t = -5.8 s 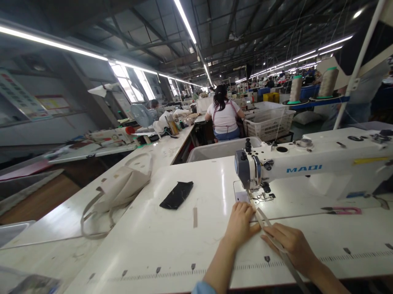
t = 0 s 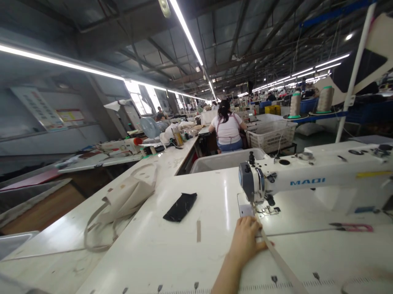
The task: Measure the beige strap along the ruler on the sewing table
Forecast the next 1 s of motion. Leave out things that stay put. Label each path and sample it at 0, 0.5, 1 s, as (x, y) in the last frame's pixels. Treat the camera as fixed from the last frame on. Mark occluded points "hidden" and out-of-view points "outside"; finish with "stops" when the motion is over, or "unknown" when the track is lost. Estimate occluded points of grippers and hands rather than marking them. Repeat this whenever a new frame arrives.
beige strap: (284, 266) (285, 285) (282, 284)

